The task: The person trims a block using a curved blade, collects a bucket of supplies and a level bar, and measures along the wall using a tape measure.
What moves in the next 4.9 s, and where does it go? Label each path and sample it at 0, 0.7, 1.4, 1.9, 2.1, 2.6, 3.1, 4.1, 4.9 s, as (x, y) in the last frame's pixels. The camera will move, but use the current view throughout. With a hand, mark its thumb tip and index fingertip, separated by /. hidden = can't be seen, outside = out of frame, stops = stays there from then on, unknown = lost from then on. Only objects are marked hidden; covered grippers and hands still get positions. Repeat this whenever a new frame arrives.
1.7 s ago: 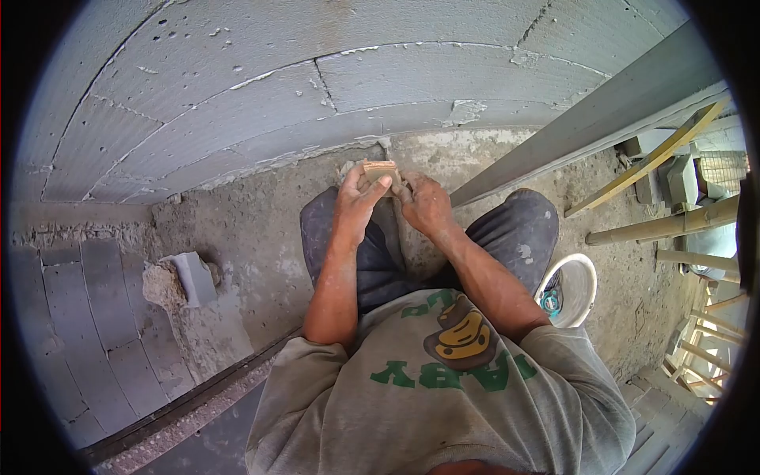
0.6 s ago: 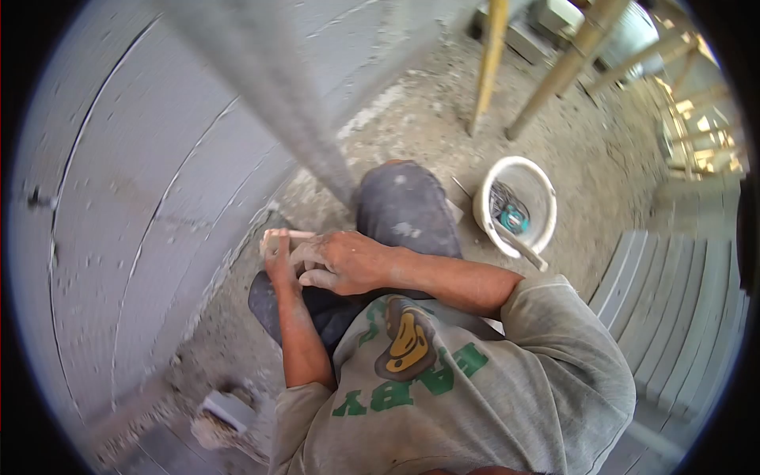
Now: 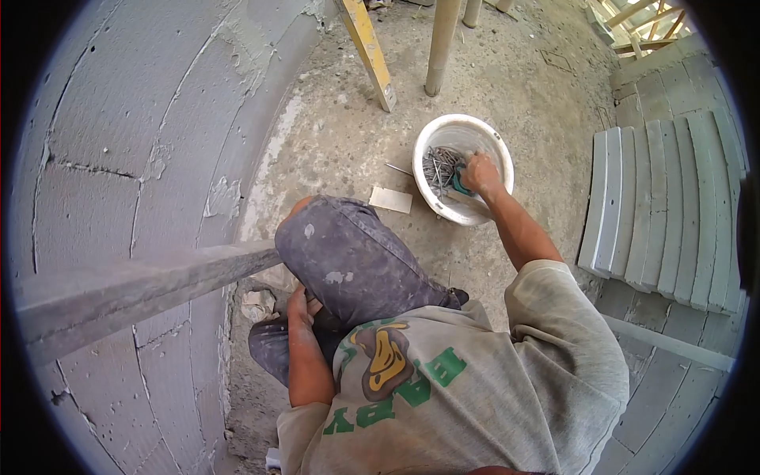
teal tape measure: (461, 180) (461, 180) (469, 176) (308, 224) (238, 248) (260, 286) (239, 273) (247, 217) (255, 240)
left hand: (305, 278)/(314, 281) (327, 272)/(323, 268) (285, 281)/(281, 280) (230, 257)/(231, 251) (229, 265)/(224, 256) (244, 294)/(255, 289) (227, 291)/(239, 279) (215, 399)/(219, 386) (232, 362)/(233, 360)
right hand: (464, 170)/(466, 160) (470, 147)/(470, 143) (469, 177)/(471, 162) (269, 179)/(263, 165) (233, 259)/(229, 247) (287, 215)/(276, 207) (254, 282)/(226, 275) (275, 202)/(255, 194) (264, 248)/(251, 246)

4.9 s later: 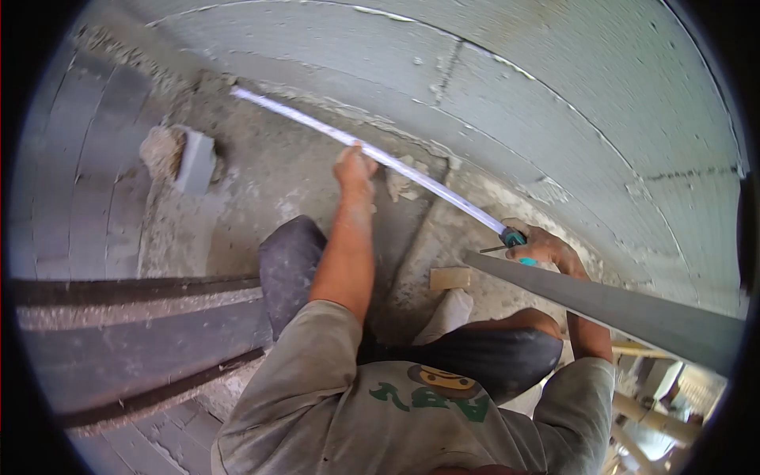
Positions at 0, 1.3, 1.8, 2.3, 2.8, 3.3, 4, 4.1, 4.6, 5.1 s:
teal tape measure: (518, 243) (537, 293) (504, 242) (543, 324) (527, 388) outside hidden hidden hidden hidden
left hand: (357, 142)/(362, 147) (384, 149)/(389, 150) (459, 208)/(459, 212) (422, 186)/(423, 187) (424, 186)/(426, 194) (439, 378)/(429, 370) outside outside outside unknown

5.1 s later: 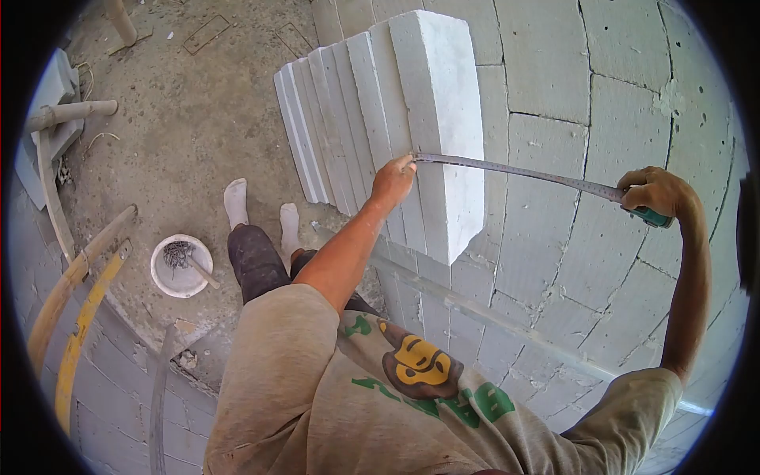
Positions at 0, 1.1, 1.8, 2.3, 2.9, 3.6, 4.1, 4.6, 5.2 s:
teal tape measure: (648, 211) (642, 211) (548, 228) (387, 289) (278, 426) (255, 434) hidden hidden (261, 450)
long gray metal bar: (159, 404) (159, 404) (159, 404) (159, 404) (159, 404) (159, 404) (159, 404) hidden outside
left hand: (414, 164)/(408, 155) (413, 149)/(409, 154) (331, 179)/(329, 169) (258, 345)/(251, 336) (252, 440)/(245, 434) (234, 438)/(229, 428) unknown
right hand: (633, 211)/(627, 197) (632, 213)/(625, 196) (536, 232)/(525, 206) (376, 309)/(358, 283) (281, 446)/(263, 429) (249, 448)/(230, 427) unknown

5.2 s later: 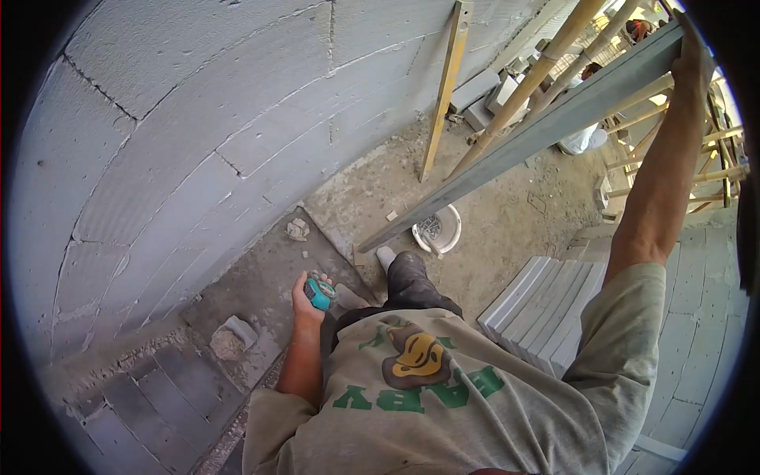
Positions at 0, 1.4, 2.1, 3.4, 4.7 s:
teal tape measure: (318, 292) (339, 231) (339, 255) (353, 334) (325, 206)
long gray metal bar: (558, 122) (553, 78) (542, 86) (552, 144) (552, 144)
left hand: (302, 271)/(314, 272) (318, 215)/(331, 213) (321, 238)/(331, 240) (363, 312)/(360, 318) (312, 204)/(316, 203)

